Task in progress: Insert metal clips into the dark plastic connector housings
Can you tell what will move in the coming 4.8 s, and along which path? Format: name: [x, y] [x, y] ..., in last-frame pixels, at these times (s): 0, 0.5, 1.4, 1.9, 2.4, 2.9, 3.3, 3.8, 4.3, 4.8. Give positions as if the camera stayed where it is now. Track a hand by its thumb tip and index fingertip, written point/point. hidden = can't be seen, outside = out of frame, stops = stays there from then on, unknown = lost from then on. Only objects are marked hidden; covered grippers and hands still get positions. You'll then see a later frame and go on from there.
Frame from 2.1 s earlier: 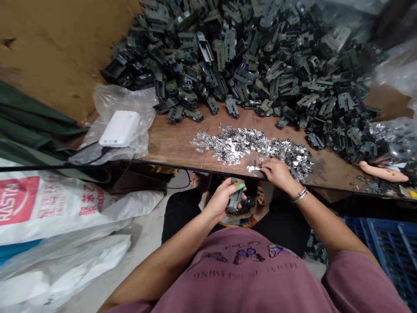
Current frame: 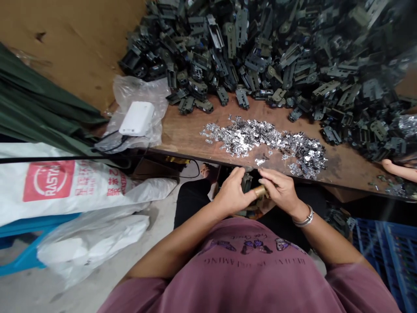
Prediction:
dark plastic connector housing: [247, 183] [231, 188] hidden hidden hidden hidden hidden hidden hidden hidden
dark plastic connector housing: [295, 114] [295, 114] [295, 112] [260, 176] [247, 174] [252, 185] [251, 185] [253, 188] [240, 181] [247, 185]
left hand: [259, 189]/[250, 183] [229, 168]/[234, 176] [254, 186]/[250, 183] [251, 168]/[258, 186] [259, 182]/[250, 175] [263, 194]/[256, 181] [261, 196]/[253, 183] [256, 194]/[255, 182] [246, 176]/[245, 173] [254, 174]/[251, 173]
right hand: [260, 181]/[254, 175] [266, 179]/[262, 177] [288, 116]/[298, 115] [272, 180]/[265, 168] [274, 156]/[273, 157] [267, 182]/[262, 188] [266, 183]/[264, 180] [262, 183]/[259, 174] [276, 161]/[273, 162] [274, 164]/[273, 168]

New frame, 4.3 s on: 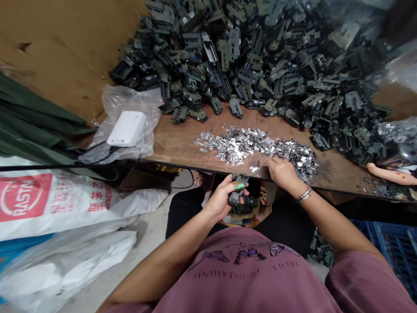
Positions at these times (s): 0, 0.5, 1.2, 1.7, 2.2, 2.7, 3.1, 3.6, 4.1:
dark plastic connector housing: [237, 190] [245, 194] [252, 194] [250, 194] [245, 196] [224, 204] [219, 196] [220, 185] [238, 186]
left hand: [242, 185]/[241, 181] [251, 183]/[247, 181] [253, 199]/[250, 191] [250, 200]/[246, 193] [255, 200]/[247, 193] [221, 178]/[230, 190] [219, 176]/[226, 179] [244, 194]/[233, 182] [238, 190]/[233, 196]
right hand: [271, 168]/[268, 169] [269, 171]/[269, 175] [258, 192]/[251, 192] [256, 191]/[251, 191] [260, 193]/[256, 184] [273, 182]/[271, 179] [294, 159]/[294, 157] [288, 163]/[287, 162] [298, 149]/[296, 148]

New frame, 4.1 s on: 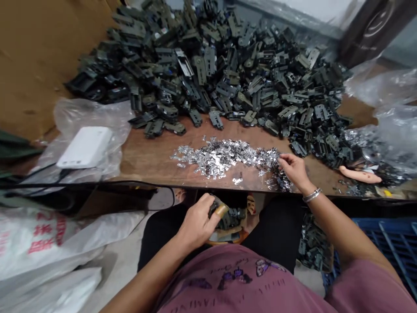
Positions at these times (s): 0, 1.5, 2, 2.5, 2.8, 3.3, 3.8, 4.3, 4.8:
dark plastic connector housing: hidden [225, 201] [228, 202] [229, 202] [230, 199] [238, 207] [234, 210] [232, 211] [227, 219]
left hand: [219, 207]/[215, 214] [237, 204]/[229, 199] [242, 206]/[232, 201] [244, 208]/[233, 202] [243, 205]/[232, 197] [248, 217]/[241, 202] [245, 222]/[240, 205] [240, 220]/[234, 206] [235, 217]/[234, 209]
right hand: [278, 159]/[277, 157] [262, 173]/[262, 175] [258, 175]/[259, 178] [260, 173]/[257, 174] [264, 178]/[263, 178] [255, 202]/[250, 207] [251, 211]/[244, 214] [244, 205]/[242, 206] [239, 210]/[232, 205]

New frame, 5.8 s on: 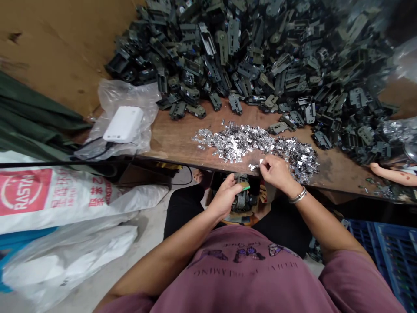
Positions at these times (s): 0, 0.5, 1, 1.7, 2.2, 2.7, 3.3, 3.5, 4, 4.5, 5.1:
dark plastic connector housing: [240, 191] [241, 187] [241, 189] [242, 191] [237, 192] [221, 201] hidden hidden hidden hidden hidden
dark olive plastic connector housing: [278, 128] [278, 128] [278, 128] [278, 128] [278, 128] [278, 128] [276, 128] [271, 128] [250, 186] [243, 185] [245, 194]
left hand: [247, 187]/[246, 177] [250, 194]/[245, 183] [248, 198]/[241, 190] [248, 200]/[241, 193] [248, 195]/[242, 195] [217, 180]/[226, 187] [234, 189]/[230, 198] [241, 187]/[238, 188] [245, 181]/[253, 185] [256, 191]/[246, 186] [255, 205]/[248, 193]
right hand: [261, 165]/[261, 168] [249, 183]/[245, 184] [250, 189]/[244, 190] [250, 192]/[244, 191] [257, 193]/[255, 181] [260, 194]/[257, 191] [281, 137]/[280, 125] [276, 135]/[269, 122] [257, 201]/[252, 185] [274, 169]/[273, 171] [266, 198]/[259, 199]

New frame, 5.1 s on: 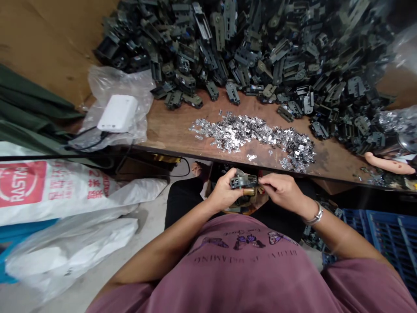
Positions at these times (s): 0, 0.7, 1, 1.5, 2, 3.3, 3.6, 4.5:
dark olive plastic connector housing: [243, 181] [242, 183] [240, 183] [235, 185] [230, 176] [241, 179] [241, 181] [222, 187]
left hand: [253, 192]/[246, 181] [250, 193]/[241, 183] [249, 192]/[242, 180] [239, 180]/[242, 173] [240, 173]/[237, 167] [251, 188]/[245, 180] [247, 192]/[243, 184] [218, 167]/[230, 172]
right hand: [264, 184]/[257, 186] [259, 181]/[256, 180] [250, 180]/[247, 178] [249, 169]/[246, 170] [255, 161]/[258, 164] [248, 179]/[247, 182] [248, 183]/[243, 183] [254, 186]/[249, 186]

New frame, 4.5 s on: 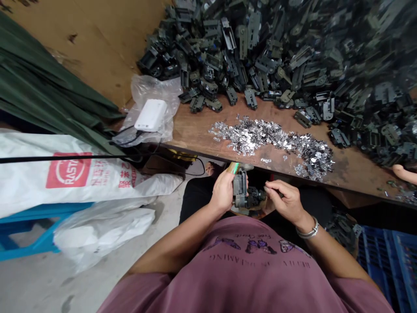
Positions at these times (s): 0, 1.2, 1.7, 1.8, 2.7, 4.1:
dark grey plastic connector housing: [328, 109] [283, 145] [258, 173] [259, 173] [260, 187] [256, 196]
left hand: [235, 168]/[245, 174] [269, 173]/[264, 163] [270, 181]/[260, 177] [269, 181]/[259, 175] [266, 198]/[263, 185] [264, 207]/[259, 194]
right hand: [268, 190]/[263, 189] [285, 155]/[286, 145] [287, 157]/[286, 159] [284, 160]/[284, 163] [274, 192]/[266, 192] [268, 200]/[263, 199]

